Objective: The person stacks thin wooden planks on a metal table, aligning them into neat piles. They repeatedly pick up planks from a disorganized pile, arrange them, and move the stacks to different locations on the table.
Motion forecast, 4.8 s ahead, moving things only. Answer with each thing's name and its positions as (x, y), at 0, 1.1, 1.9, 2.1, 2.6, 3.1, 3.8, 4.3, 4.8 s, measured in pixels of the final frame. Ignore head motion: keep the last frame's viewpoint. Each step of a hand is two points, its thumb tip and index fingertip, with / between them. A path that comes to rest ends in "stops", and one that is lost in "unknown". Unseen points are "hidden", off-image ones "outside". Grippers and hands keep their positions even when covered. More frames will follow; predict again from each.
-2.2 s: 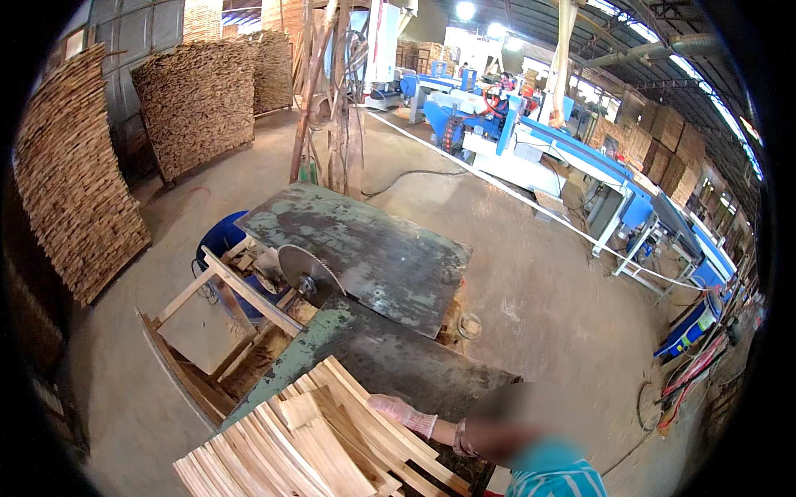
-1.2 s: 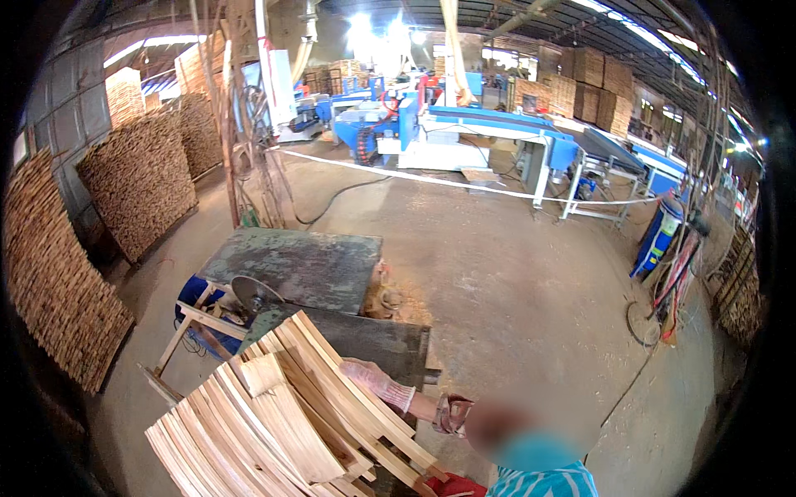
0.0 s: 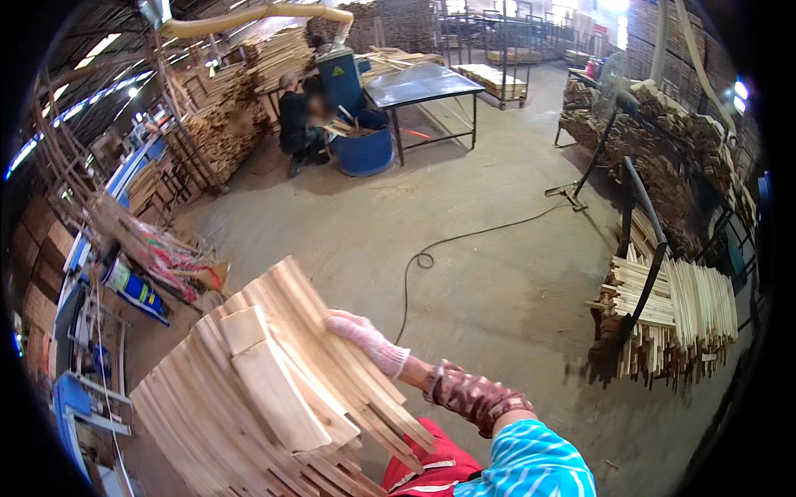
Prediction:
bundle of thin wooden planks: (274, 385) (473, 158) (514, 101) (517, 92) (508, 81) (481, 74) (424, 90) (420, 97) (402, 86)
left hand: (262, 362)/(287, 366) (406, 111)/(416, 127) (471, 72)/(479, 83) (478, 66)/(484, 77) (471, 64)/(477, 72) (448, 61)/(452, 67) (428, 82)/(428, 88) (437, 91)/(434, 94) (420, 85)/(416, 88)
right hand: (331, 321)/(321, 319) (549, 132)/(537, 138) (559, 82)/(554, 89) (560, 76)/(556, 81) (540, 54)/(534, 59) (504, 44)/(500, 50) (422, 67)/(416, 66) (400, 80)/(399, 84) (389, 71)/(386, 73)

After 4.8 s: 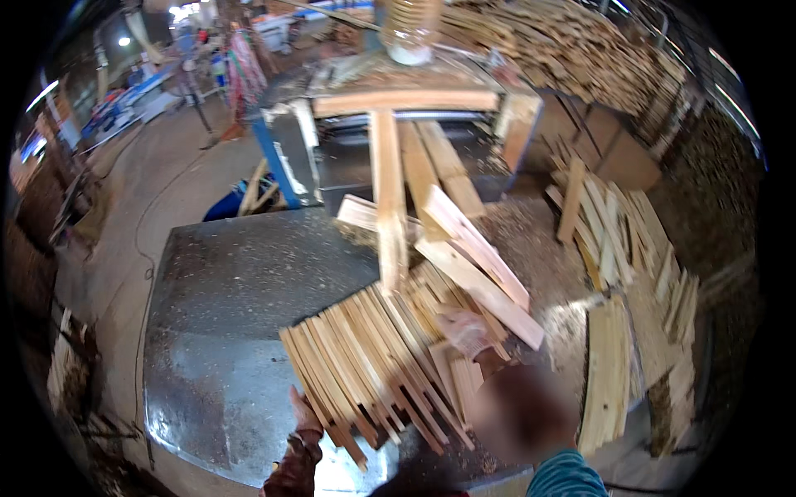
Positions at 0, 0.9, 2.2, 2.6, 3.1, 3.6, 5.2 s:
thin wooden plank: hidden (283, 387) (251, 386) (236, 382) (239, 383) (241, 377) hidden
thin wooden plank: hidden hidden (284, 372) (284, 372) (284, 372) (274, 375) (251, 378)
thin wooden plank: hidden hidden (280, 391) (249, 391) (194, 381) (200, 378) (166, 388)
left hand: (291, 386)/(319, 383) (288, 406)/(289, 401) (256, 431)/(243, 410) (233, 417)/(253, 422) (233, 421)/(248, 417) (233, 414)/(250, 419) (265, 411)/(248, 384)
right hand: (437, 329)/(437, 318) (376, 455)/(380, 440) (359, 421)/(350, 419) (330, 433)/(328, 426) (263, 432)/(270, 415) (277, 411)/(274, 405) (314, 401)/(329, 386)

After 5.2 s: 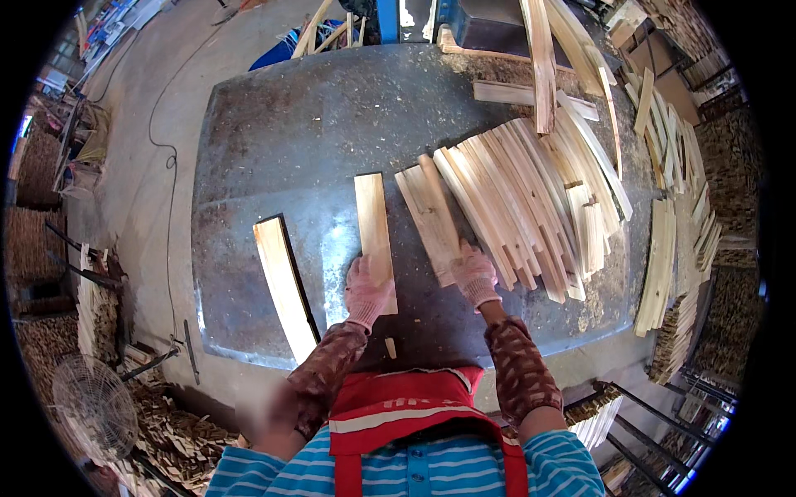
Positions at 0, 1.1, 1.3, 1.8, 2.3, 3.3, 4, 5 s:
thin wooden plank: (427, 227) (294, 301) (294, 301) (294, 301) (294, 301) hidden hidden hidden
thin wooden plank: (443, 209) (390, 234) (393, 227) (378, 243) (409, 270) (433, 289) stops
thin wooden plank: hidden hidden hidden (462, 228) (459, 237) (295, 289) (308, 300) (308, 300)
thin wooden plank: hidden hidden hidden (464, 213) (457, 204) (446, 235) (335, 255) (310, 280)
left hand: (390, 282)/(365, 252) (380, 274)/(354, 246) (395, 273)/(370, 244) (357, 263)/(356, 256) (391, 297)/(381, 289) (321, 310)/(295, 293) (336, 293)/(327, 285) (454, 280)/(444, 259)
right hand: (452, 260)/(465, 242) (408, 282)/(412, 268) (405, 286)/(408, 274) (463, 300)/(476, 272) (475, 270)/(487, 252) (459, 293)/(451, 278) (475, 272)/(485, 244) (472, 266)/(477, 255)

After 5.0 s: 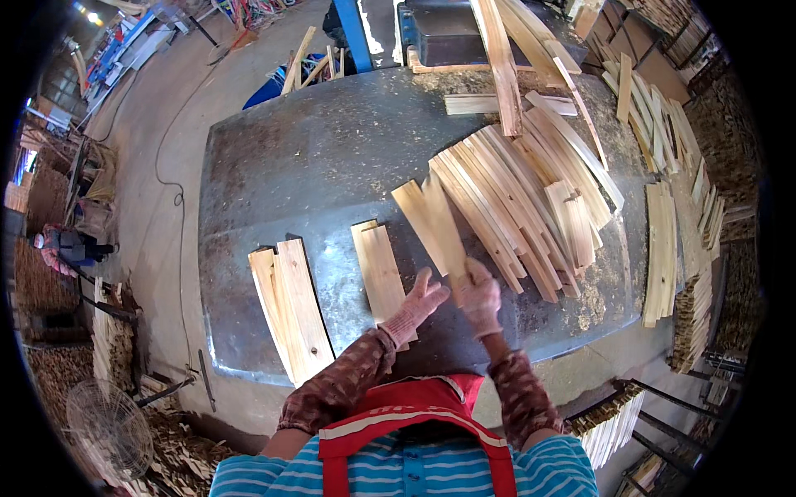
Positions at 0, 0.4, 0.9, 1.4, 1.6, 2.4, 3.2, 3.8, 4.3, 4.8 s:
thin wooden plank: (445, 234) (382, 253) (388, 274) (369, 272) (347, 257) (306, 187) stops
short wooden plank: (419, 225) (423, 226) (436, 264) (456, 276) (466, 286) (372, 246) (378, 270) (355, 261) (305, 314) (305, 314)
thin wooden plank: hidden hidden hidden hidden hidden hidden (447, 240) (451, 240) (453, 245) (358, 255)
left hand: (440, 290)/(431, 272) (400, 297)/(367, 276) (386, 299)/(384, 296) (363, 294)/(366, 290) (338, 278)/(341, 275) (386, 273)/(381, 262) (377, 287)/(383, 280) (367, 306)/(360, 294) (309, 346)/(295, 345) (374, 290)/(366, 271)
right hand: (457, 275)/(462, 265) (430, 266)/(446, 235) (452, 294)/(437, 290) (474, 304)/(467, 304) (483, 312)/(476, 313) (481, 266)/(501, 242) (475, 257)/(484, 251) (432, 303)/(449, 274) (473, 286)/(455, 281) (411, 309)/(427, 273)

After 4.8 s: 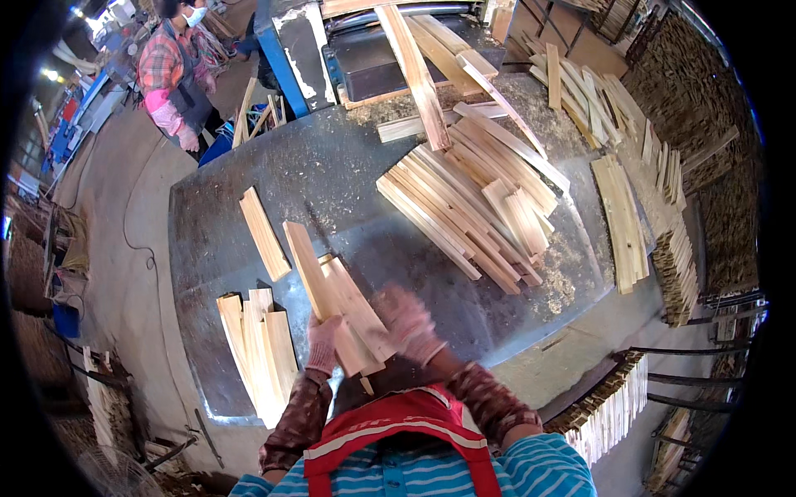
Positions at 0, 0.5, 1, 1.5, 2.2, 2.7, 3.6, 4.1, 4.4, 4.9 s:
thin wooden plank: (320, 288) (284, 342) (283, 337) (283, 337) (283, 337) hidden hidden hidden hidden hidden
thin wooden plank: hidden (405, 228) (408, 255) (363, 306) (331, 317) (286, 344) (276, 334) hidden hidden hidden
thin wooden plank: hidden hidden hidden (374, 278) (385, 293) (369, 304) (297, 351) (283, 343) (287, 350) (287, 350)
thin wooden plank: hidden hidden hidden (397, 262) (410, 270) (410, 270) (412, 275) (391, 293) (368, 293) (352, 278)
long wooden plank: hidden hidden hidden hidden hidden hidden hidden hidden (450, 233) (436, 242)
left hand: (341, 318)/(330, 302) (292, 376)/(275, 367) (390, 310)/(375, 294) (377, 316)/(389, 314) (340, 342)/(335, 334) (313, 341)/(291, 330) (295, 354)/(276, 339) (305, 322)/(274, 309) (358, 290)/(368, 289) (358, 280)/(377, 273)
right hand: (376, 329)/(384, 293) (444, 274)/(447, 253) (417, 294)/(432, 285) (420, 301)/(409, 298) (402, 307)/(389, 307) (386, 332)/(378, 328) (436, 307)/(424, 302) (411, 342)/(403, 330) (442, 291)/(460, 268) (458, 314)/(468, 289)

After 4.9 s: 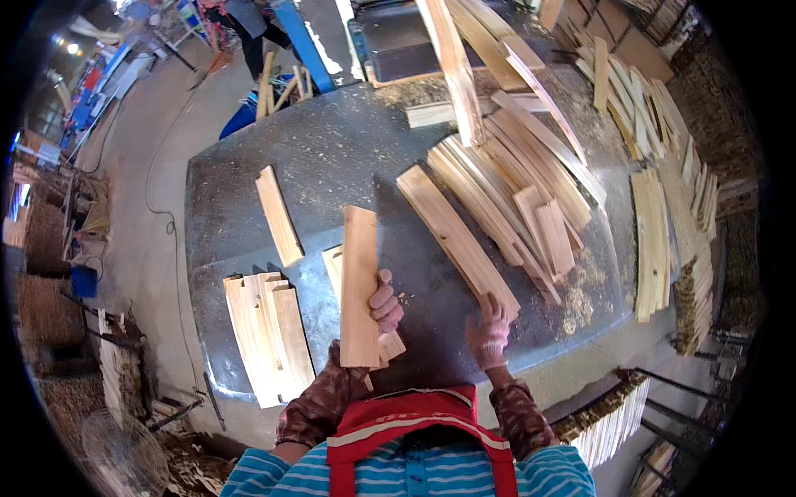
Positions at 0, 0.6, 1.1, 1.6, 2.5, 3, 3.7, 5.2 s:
thin wooden plank: (359, 286) (378, 299) hidden hidden hidden hidden hidden hidden
long wooden plank: (458, 242) (424, 242) (369, 272) (371, 288) (384, 287) stops
thin wooden plank: hidden (466, 254) (434, 215) (437, 241) (309, 310) (291, 327) (280, 333) hidden
knotted wooden plank: hidden hidden hidden hidden (473, 201) (462, 241) (418, 256) (281, 195)
long wooden plank: hidden hidden hidden hidden hidden (481, 212) (481, 212) (457, 246)
left hand: (368, 281)/(388, 278) (375, 303)/(363, 287) (345, 275)/(390, 277) (365, 288)/(367, 294) (313, 329)/(302, 319) (298, 357)/(279, 352) (352, 298)/(352, 281) (298, 240)/(264, 228)
right hand: (469, 320)/(484, 295) (436, 317)/(452, 296) (449, 254)/(468, 221) (468, 290)/(489, 263) (498, 261)/(515, 245) (494, 271)/(492, 273) (457, 314)/(451, 309) (483, 263)/(487, 251)

